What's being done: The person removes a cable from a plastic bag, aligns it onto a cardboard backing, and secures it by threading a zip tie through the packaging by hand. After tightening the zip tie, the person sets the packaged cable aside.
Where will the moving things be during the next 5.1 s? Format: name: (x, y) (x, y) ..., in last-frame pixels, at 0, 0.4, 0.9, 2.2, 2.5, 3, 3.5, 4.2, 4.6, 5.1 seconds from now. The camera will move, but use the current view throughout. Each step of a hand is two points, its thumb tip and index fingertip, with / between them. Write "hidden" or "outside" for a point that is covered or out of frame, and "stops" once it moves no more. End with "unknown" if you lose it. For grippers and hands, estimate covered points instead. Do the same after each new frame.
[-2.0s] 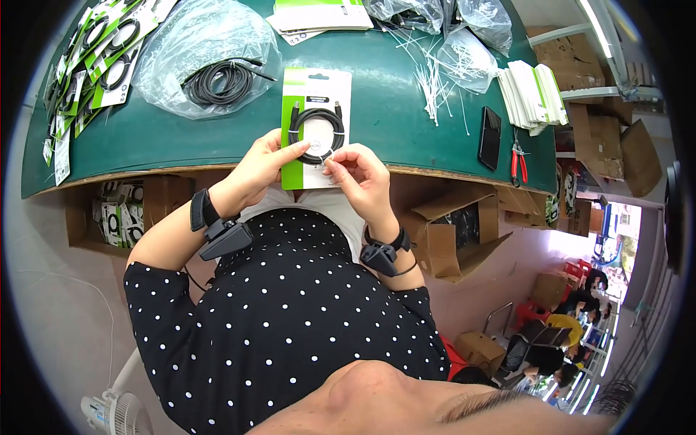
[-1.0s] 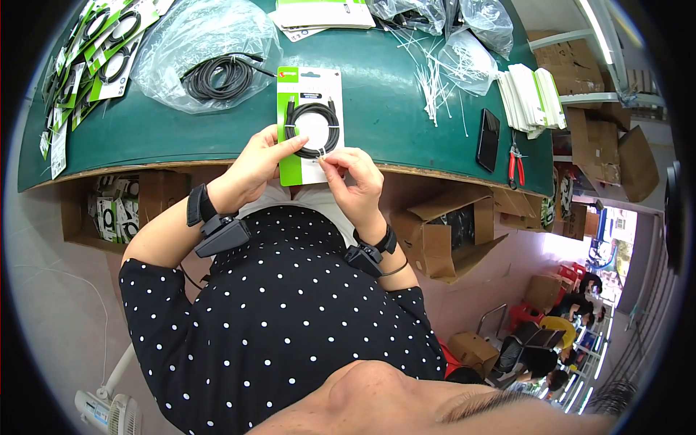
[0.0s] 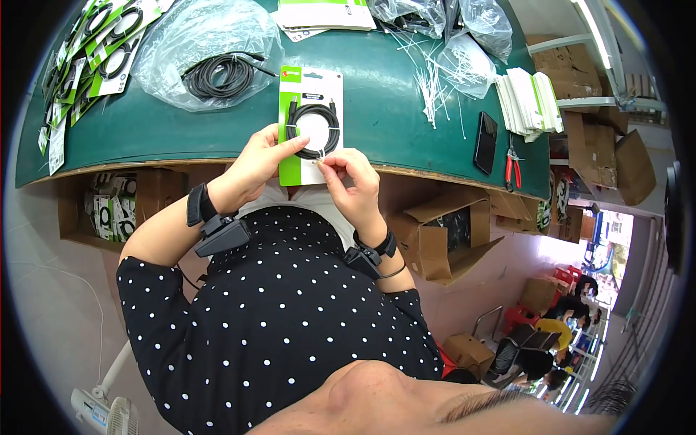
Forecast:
green and white card with black cable attached: (311, 126) (312, 125) (316, 123) (317, 123) (326, 120) (329, 125) (333, 115) (326, 109) (344, 108) (352, 123)
left hand: (305, 138)/(305, 135) (306, 137)/(306, 133) (310, 136)/(309, 132) (310, 136)/(310, 136) (313, 136)/(318, 131) (307, 135)/(318, 134) (300, 120)/(321, 125) (288, 116)/(304, 115) (327, 135)/(332, 110) (334, 142)/(337, 131)
right hand: (323, 166)/(327, 163) (323, 166)/(329, 162) (324, 166)/(330, 162) (327, 165)/(330, 162) (347, 164)/(350, 151) (339, 172)/(342, 161) (334, 174)/(338, 166) (348, 184)/(357, 186) (363, 170)/(366, 168) (367, 140)/(355, 140)

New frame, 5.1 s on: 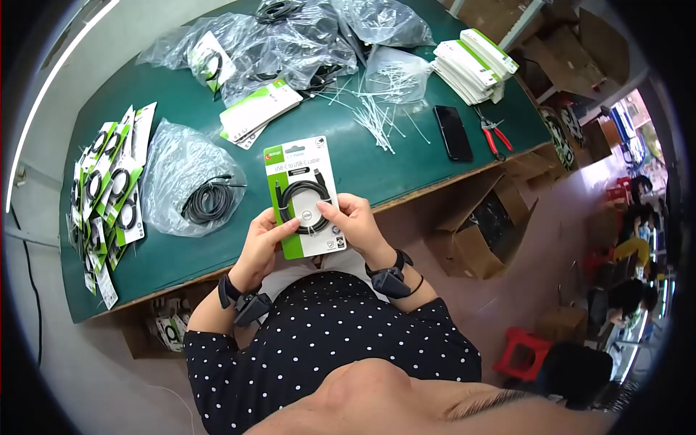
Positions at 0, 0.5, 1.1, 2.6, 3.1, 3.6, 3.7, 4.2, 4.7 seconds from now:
green and white card with black cable attached: (304, 199) (294, 209) (294, 211) hidden hidden hidden hidden hidden hidden
coiled black cable: hidden hidden hidden (211, 198) (201, 183) (303, 188) (312, 193) (305, 187) (304, 192)
left hand: (297, 221)/(299, 210) (286, 213)/(290, 210) (283, 216)/(286, 213) (199, 185)/(201, 171) (191, 193)/(187, 185) (291, 201)/(294, 192) (300, 197)/(306, 192) (286, 190)/(295, 190) (292, 202)/(297, 194)
right hand: (320, 206)/(315, 210) (328, 186)/(329, 178) (303, 204)/(301, 184) (322, 193)/(322, 190) (322, 194)/(323, 192) (326, 195)/(322, 181) (336, 190)/(331, 175) (332, 197)/(325, 184) (342, 194)/(335, 184)

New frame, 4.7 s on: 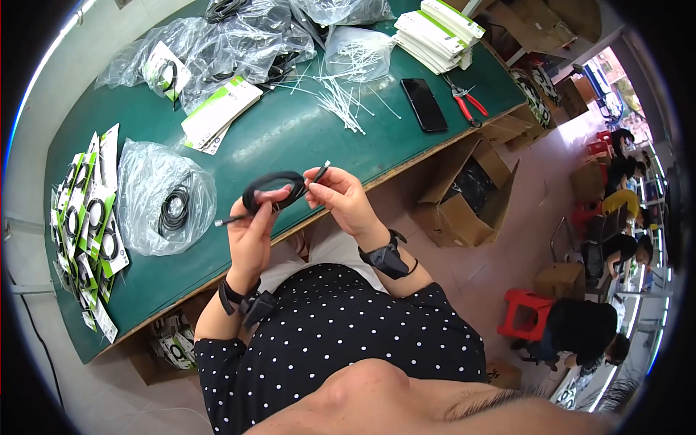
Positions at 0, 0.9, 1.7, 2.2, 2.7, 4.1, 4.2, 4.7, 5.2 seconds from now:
coiled black cable: (274, 191) (280, 187) (287, 187) (291, 199) (289, 214) (283, 221) (284, 225) (293, 226) (290, 229)
left hand: (263, 203)/(267, 194) (250, 192)/(259, 170) (246, 191)/(268, 174) (262, 194)/(266, 168) (257, 196)/(273, 171) (248, 197)/(277, 196) (249, 202)/(278, 202) (266, 220)/(287, 202) (264, 215)/(274, 198)
right hand: (314, 186)/(306, 176) (323, 168)/(308, 184) (328, 167)/(313, 182) (315, 180)/(291, 175) (312, 184)/(302, 209) (299, 185)/(279, 203) (297, 191)/(282, 211) (305, 181)/(285, 195) (281, 203)/(275, 217)

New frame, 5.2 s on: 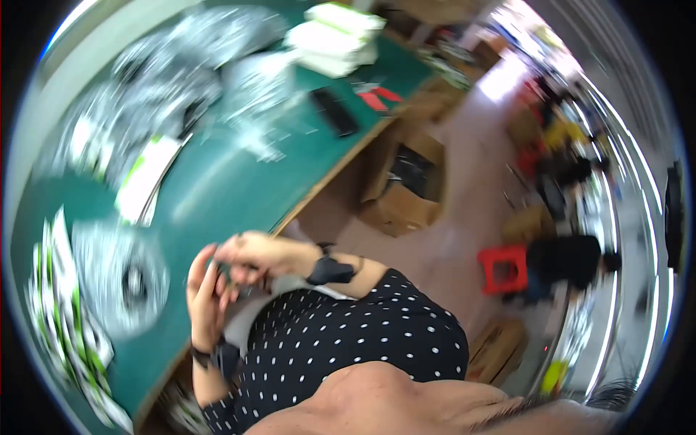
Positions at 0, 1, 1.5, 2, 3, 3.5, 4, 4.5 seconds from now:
coiled black cable: (237, 272) (243, 266) (242, 274) (232, 249) (230, 264) (218, 257) stops
left hand: (210, 266)/(214, 247) (216, 257)/(221, 235) (204, 256)/(225, 245) (195, 239)/(211, 221) (195, 253)/(211, 250) (179, 249)/(192, 243) (184, 244)/(200, 237) (184, 247)/(193, 238)
right hand: (220, 250)/(220, 265) (235, 227)/(249, 252) (233, 240)/(245, 267) (236, 224)/(231, 247) (228, 218)/(240, 254) (223, 217)/(228, 254) (229, 214)/(235, 253) (218, 231)/(232, 254)

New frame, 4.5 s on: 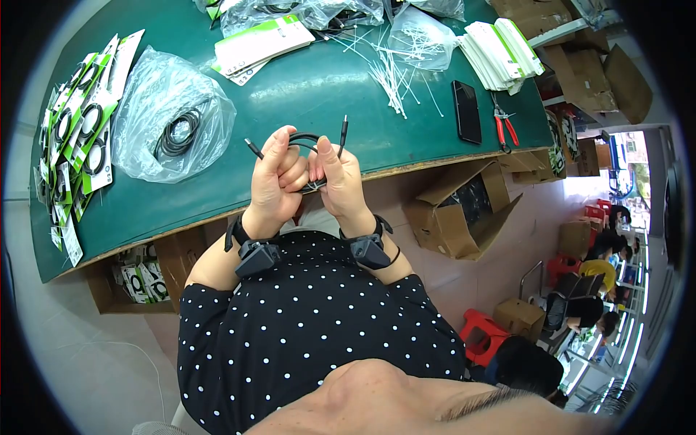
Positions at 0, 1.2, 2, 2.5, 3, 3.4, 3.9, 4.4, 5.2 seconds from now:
coiled black cable: (304, 162) (306, 191) (297, 174) (294, 184) (296, 193) (298, 188) (292, 182) (294, 187) (293, 191)
left hand: (275, 133)/(293, 130) (288, 172)/(307, 163) (268, 145)/(304, 142) (252, 148)/(294, 155) (282, 167)/(298, 169) (281, 164)/(295, 164) (267, 158)/(281, 157) (270, 166)/(284, 163) (275, 161)/(292, 162)
right hand: (326, 141)/(319, 172) (338, 153)/(318, 188) (321, 149)/(314, 179) (321, 167)/(318, 195) (306, 174)/(304, 189) (303, 158)/(306, 185) (303, 159)/(296, 181) (314, 150)/(311, 180) (296, 167)/(305, 188)

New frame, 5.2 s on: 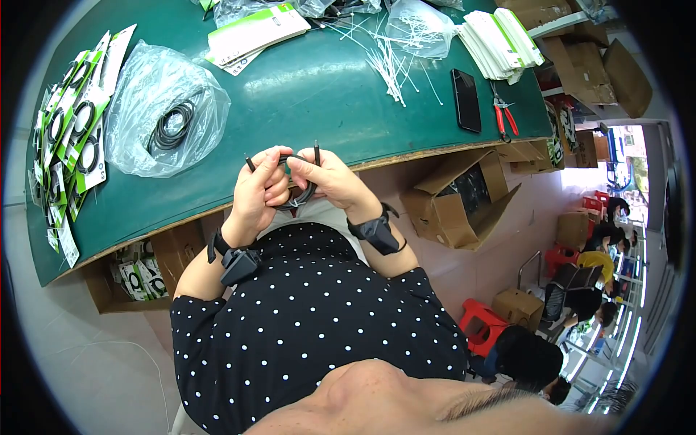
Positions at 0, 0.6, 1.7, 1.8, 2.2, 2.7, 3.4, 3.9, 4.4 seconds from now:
coiled black cable: (290, 182) (324, 178) (415, 139) (417, 133) (314, 159) (315, 167) (323, 176) stops
green and white backing card: hidden (260, 25) (325, 84) (334, 126) (334, 173) (323, 176) (335, 181) (345, 181) (355, 184)
left hand: (271, 151)/(288, 152) (313, 138)/(332, 145) (275, 110)/(285, 90) (284, 149)/(295, 127) (305, 203)/(313, 186) (298, 207)/(306, 193) (308, 211)/(318, 200) stops
right hand: (293, 157)/(302, 179) (336, 159)/(339, 185) (436, 132)/(421, 153) (438, 127)/(423, 148) (312, 155)/(320, 163) (339, 189)/(329, 171) (336, 196)/(335, 185) (339, 198)/(339, 189) (400, 72)/(399, 66)

